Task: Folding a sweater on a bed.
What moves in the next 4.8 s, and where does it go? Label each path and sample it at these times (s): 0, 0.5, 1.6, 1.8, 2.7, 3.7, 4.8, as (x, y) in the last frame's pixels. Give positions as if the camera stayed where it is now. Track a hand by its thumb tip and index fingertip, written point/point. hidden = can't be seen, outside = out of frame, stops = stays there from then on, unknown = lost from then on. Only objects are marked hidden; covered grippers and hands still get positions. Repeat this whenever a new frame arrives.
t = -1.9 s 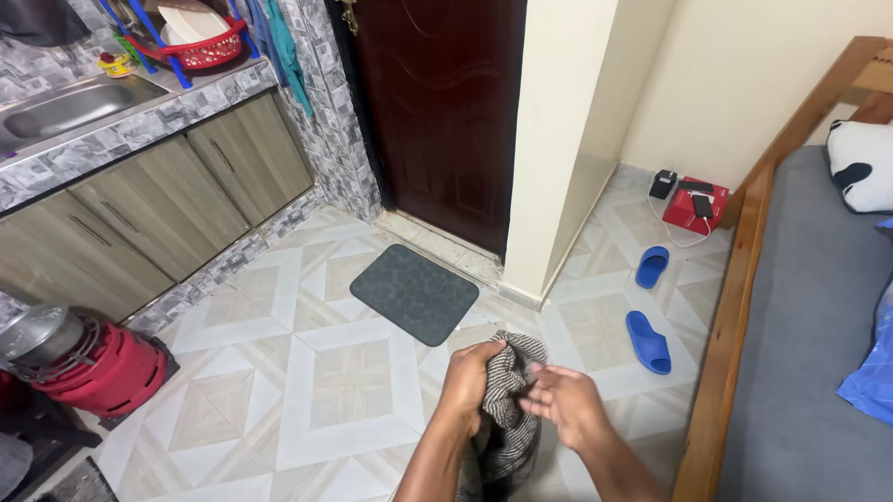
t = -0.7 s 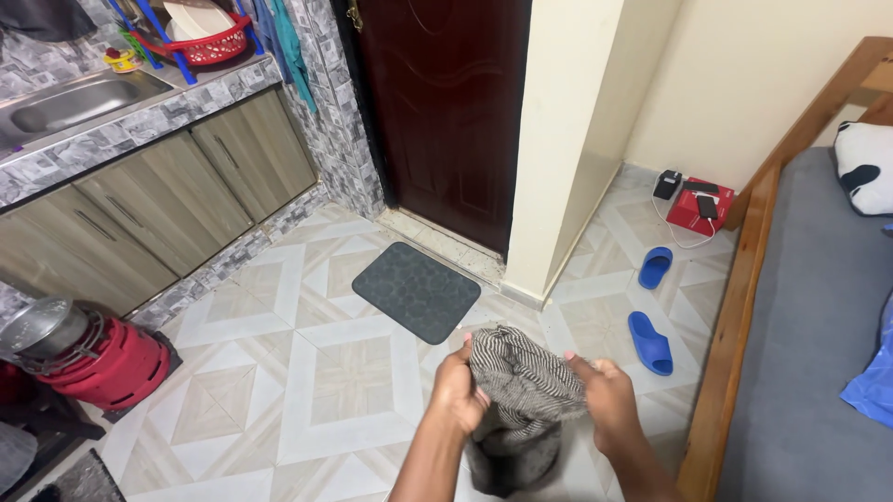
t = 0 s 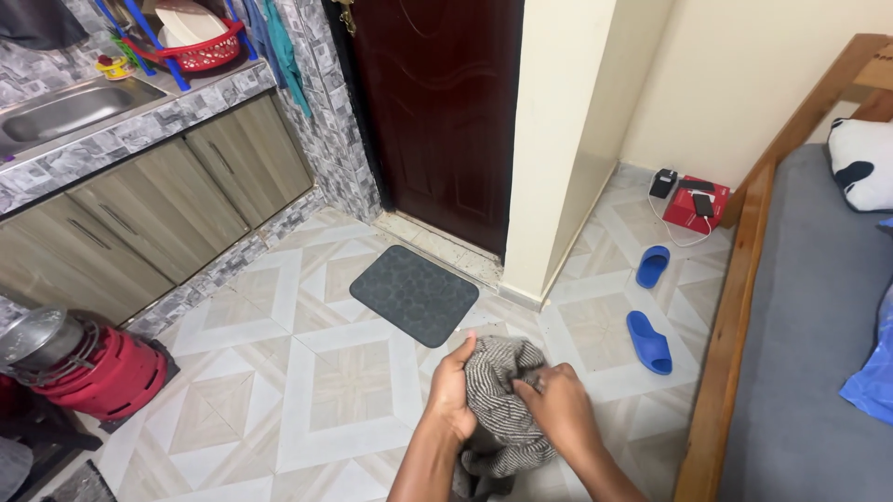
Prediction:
grey-brown patterned knit sweater: (502, 416) (509, 399) (482, 408) (481, 407) (523, 412) (485, 413) (510, 409)
left hand: (473, 330)/(506, 342) (461, 338)/(472, 356) (454, 324)/(481, 326) (445, 329)/(465, 344) (514, 364)/(506, 361) (484, 337)/(477, 364) (503, 353)/(492, 342)
right hand: (519, 383)/(535, 378) (563, 336)/(536, 336) (497, 393)/(501, 387) (533, 393)/(541, 396) (557, 346)/(539, 343) (542, 358)/(535, 344) (525, 354)/(509, 360)

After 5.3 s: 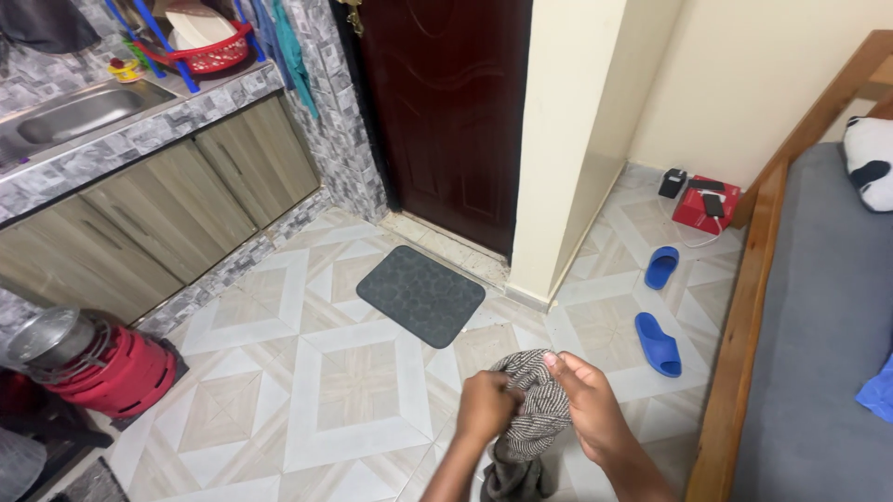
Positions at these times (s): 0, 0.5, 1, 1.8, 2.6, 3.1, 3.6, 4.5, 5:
grey-brown patterned knit sweater: (530, 423) (512, 421) (503, 415) (524, 406) (516, 419) stops
left hand: (519, 393)/(517, 399) (503, 344)/(517, 361) (492, 340)/(507, 354) (496, 380)/(495, 382) (500, 337)/(507, 350) (502, 342)/(517, 353) (532, 348)/(518, 352) (505, 333)/(522, 349) (491, 321)/(513, 334)
right hand: (550, 358)/(537, 373) (546, 359)/(542, 348) (516, 389)/(534, 350) (530, 358)/(522, 354) (553, 362)/(550, 342) (537, 382)/(548, 357) (549, 358)/(541, 360) (525, 372)/(525, 377) (533, 384)/(517, 371)

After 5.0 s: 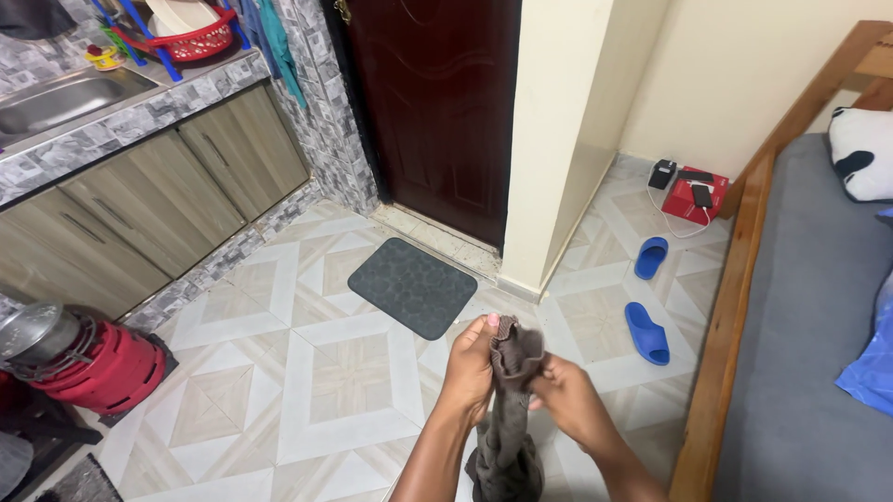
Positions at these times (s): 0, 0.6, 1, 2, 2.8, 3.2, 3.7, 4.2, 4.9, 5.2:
grey-brown patterned knit sweater: (509, 418) (518, 390) (540, 381) (521, 406) (547, 410) (512, 403) (515, 420) (555, 419) (517, 436) (501, 419)
left hand: (492, 316)/(512, 329) (514, 334)/(525, 328) (543, 358)/(538, 326) (475, 338)/(446, 323) (508, 343)/(528, 348) (491, 332)/(511, 333) (485, 342)/(479, 344) (563, 422)/(549, 389) (526, 356)/(525, 364) (496, 330)/(502, 336)
right hand: (530, 380)/(515, 367) (537, 390)/(548, 390) (591, 360)/(562, 352) (571, 356)/(539, 360) (625, 342)/(632, 354) (526, 394)/(529, 380) (578, 343)/(558, 344) (591, 339)/(570, 344) (563, 372)/(555, 383) (530, 408)/(527, 409)

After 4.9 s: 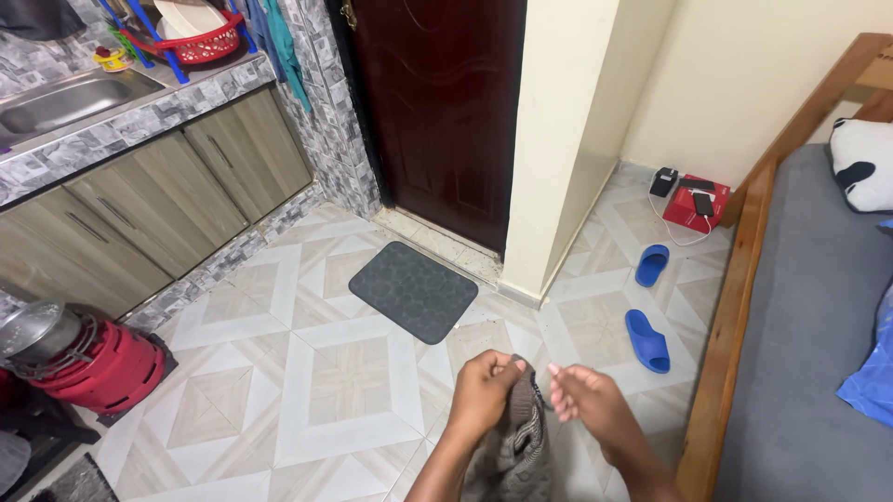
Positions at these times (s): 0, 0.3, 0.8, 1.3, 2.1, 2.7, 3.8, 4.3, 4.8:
grey-brown patterned knit sweater: (513, 443) (498, 427) (542, 419) (506, 423) (494, 418) (529, 428) (500, 422) (515, 431) (514, 421)
left hand: (521, 362)/(520, 370) (490, 336)/(497, 343) (518, 426)/(522, 403) (492, 385)/(505, 361) (479, 387)/(485, 349) (514, 373)/(506, 416) (454, 358)/(469, 351) (515, 386)/(508, 415) (499, 358)/(498, 373)
right hand: (558, 377)/(551, 389) (526, 414)/(524, 415) (574, 340)/(549, 346) (537, 396)/(534, 394) (529, 401)/(519, 405) (561, 356)/(551, 358) (545, 379)/(537, 380) (552, 360)/(536, 361) (552, 368)/(542, 375)

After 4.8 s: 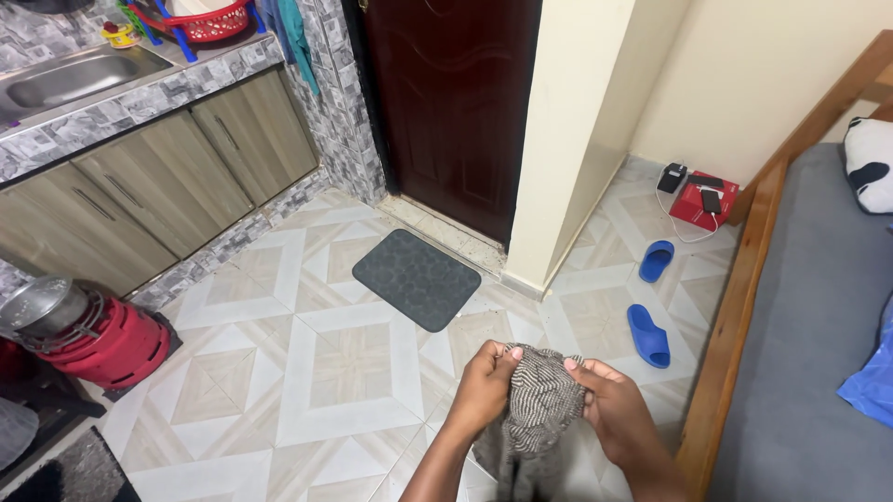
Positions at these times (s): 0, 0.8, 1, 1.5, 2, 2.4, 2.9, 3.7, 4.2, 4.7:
grey-brown patterned knit sweater: (530, 416) (494, 407) (483, 407) (497, 415) (515, 412) (528, 409) (532, 416) (513, 406) (499, 402) (527, 410)
left hand: (519, 352)/(517, 367) (482, 340)/(485, 356) (464, 338)/(468, 354) (476, 342)/(481, 357) (511, 359)/(501, 373) (477, 369)/(463, 351) (533, 395)/(510, 399) (500, 339)/(518, 347) (489, 328)/(515, 342) (520, 351)/(511, 352)
right hand: (572, 366)/(560, 373) (509, 404)/(513, 375) (527, 407)/(530, 390) (521, 383)/(522, 396) (558, 363)/(541, 350) (590, 356)/(569, 350) (571, 359)/(546, 354) (551, 366)/(545, 351) (533, 366)/(549, 364) (577, 356)/(556, 351)

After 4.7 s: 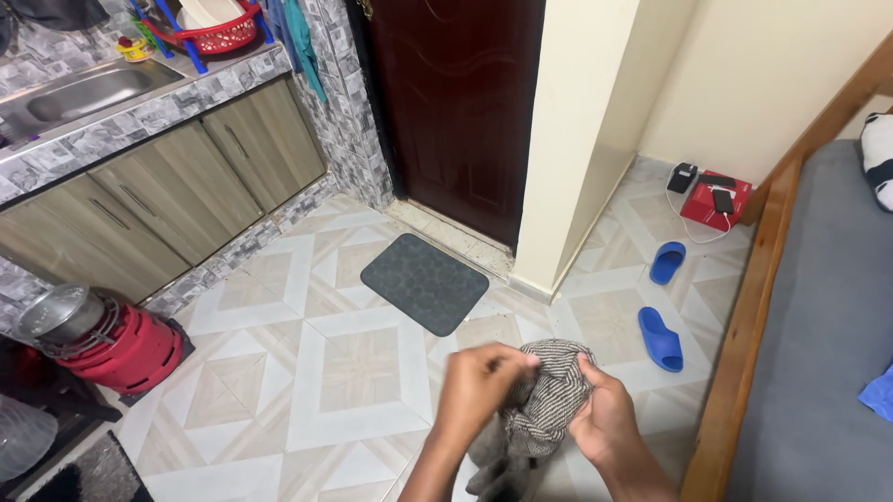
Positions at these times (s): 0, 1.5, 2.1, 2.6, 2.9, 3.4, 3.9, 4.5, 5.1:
grey-brown patterned knit sweater: (533, 414) (518, 418) (538, 415) (536, 419) (513, 420) (515, 426) (535, 412) (543, 425) (512, 424)
left hand: (522, 354)/(514, 356) (500, 358)/(511, 357) (523, 385)/(513, 386) (527, 346)/(504, 373) (503, 335)/(496, 363) (507, 335)/(509, 367) (514, 392)/(493, 395) (537, 391)/(534, 380) (491, 336)/(501, 354)
right hand: (582, 356)/(561, 352) (538, 380)/(546, 343) (549, 357)/(539, 358) (563, 352)/(558, 358) (531, 390)/(530, 379) (524, 374)/(526, 364) (592, 339)/(582, 341) (566, 350)/(553, 359) (540, 386)/(548, 382)

